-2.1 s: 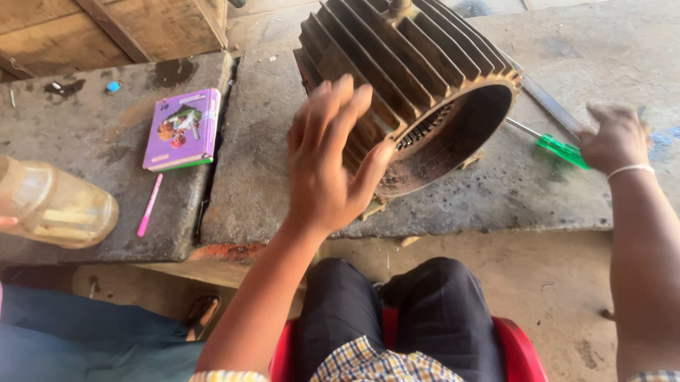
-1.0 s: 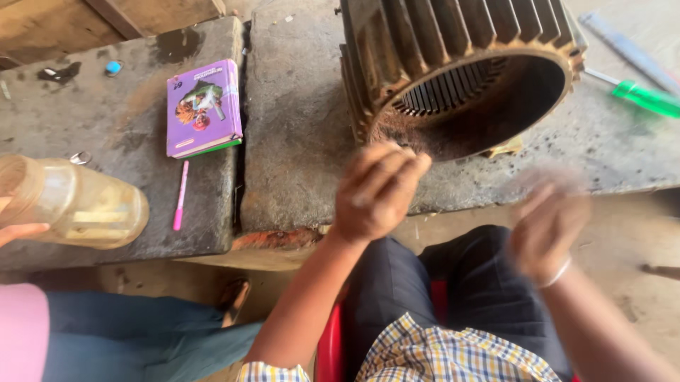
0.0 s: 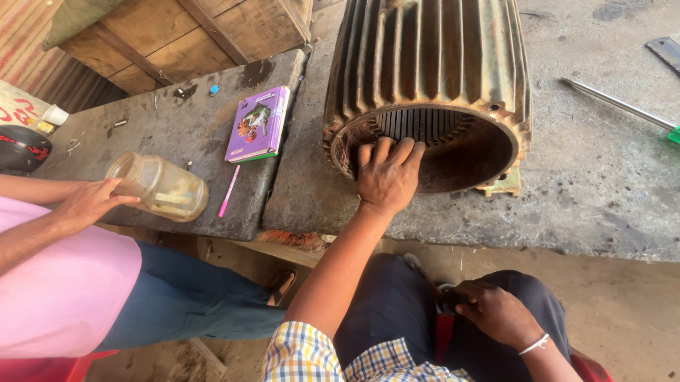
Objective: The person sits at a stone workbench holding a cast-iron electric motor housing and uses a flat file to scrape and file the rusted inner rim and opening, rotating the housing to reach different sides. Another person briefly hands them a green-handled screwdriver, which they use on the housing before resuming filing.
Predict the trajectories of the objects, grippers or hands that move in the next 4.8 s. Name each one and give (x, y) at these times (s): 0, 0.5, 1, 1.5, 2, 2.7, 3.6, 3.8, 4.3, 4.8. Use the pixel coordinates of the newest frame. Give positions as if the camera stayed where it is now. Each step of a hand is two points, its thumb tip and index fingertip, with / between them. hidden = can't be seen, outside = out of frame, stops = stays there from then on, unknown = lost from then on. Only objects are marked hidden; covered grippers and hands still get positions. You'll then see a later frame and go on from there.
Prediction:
left hand: (413, 156)/(419, 143) (417, 152)/(419, 142) (419, 150)/(415, 136) (425, 151)/(427, 143) (430, 143)/(427, 135) (434, 135)/(433, 134) (345, 278)/(345, 267) (359, 282)/(356, 278) (366, 277)/(362, 276) (234, 288)/(251, 257)
right hand: (460, 308)/(455, 288) (461, 308)/(455, 291) (462, 310)/(456, 290) (462, 312)/(457, 290) (463, 313)/(457, 291) (464, 313)/(459, 291) (474, 304)/(472, 286) (474, 293)/(475, 280) (468, 283)/(473, 274) outside

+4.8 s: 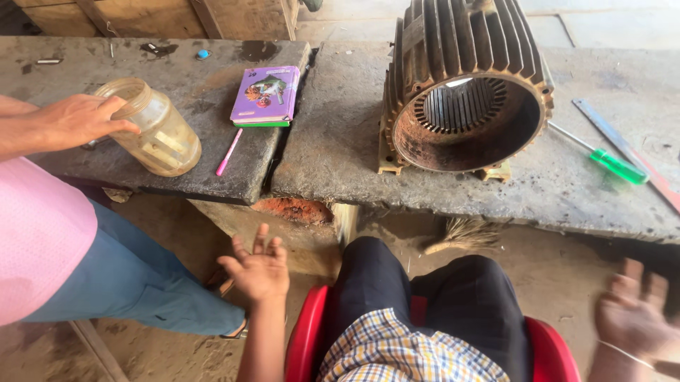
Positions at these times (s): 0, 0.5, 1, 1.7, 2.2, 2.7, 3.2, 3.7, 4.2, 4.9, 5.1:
long flat orange and steel file blade: (632, 157) (632, 157) (632, 157) (632, 157) (562, 209) (501, 253) (444, 203) (433, 202) (419, 189) (425, 189) (433, 226)
left hand: (217, 256)/(238, 227) (211, 251)/(236, 220) (219, 249)/(248, 214) (272, 228)/(301, 223) (296, 237)/(311, 235) (337, 238)/(346, 235) (348, 235)/(350, 225) (350, 234)/(351, 223) (354, 236)/(356, 227) (362, 235)/(361, 226) (362, 235)/(360, 224)
right hand: outside/(653, 260) outside/(678, 296) outside/(650, 296) outside (624, 298)/(628, 309) (535, 371)/(535, 368) (464, 312)/(472, 302) (444, 332)/(472, 280) (445, 322)/(463, 263) (443, 317)/(468, 257) (454, 334)/(476, 275)

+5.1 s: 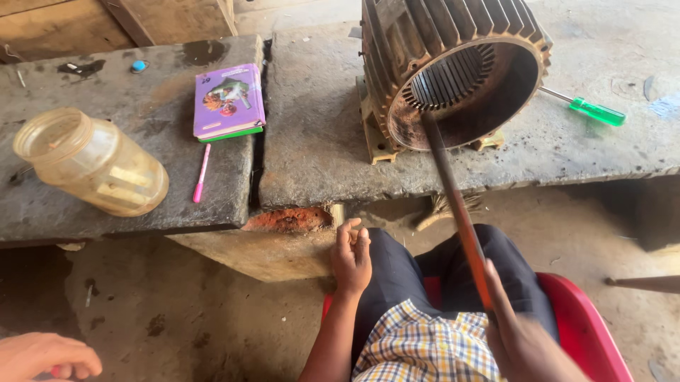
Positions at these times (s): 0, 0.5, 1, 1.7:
long flat orange and steel file blade: (459, 212) (488, 200) (458, 185) (451, 177)
right hand: (482, 311)/(491, 248) (508, 315)/(524, 259) (475, 295)/(489, 233) (478, 298)/(484, 236)

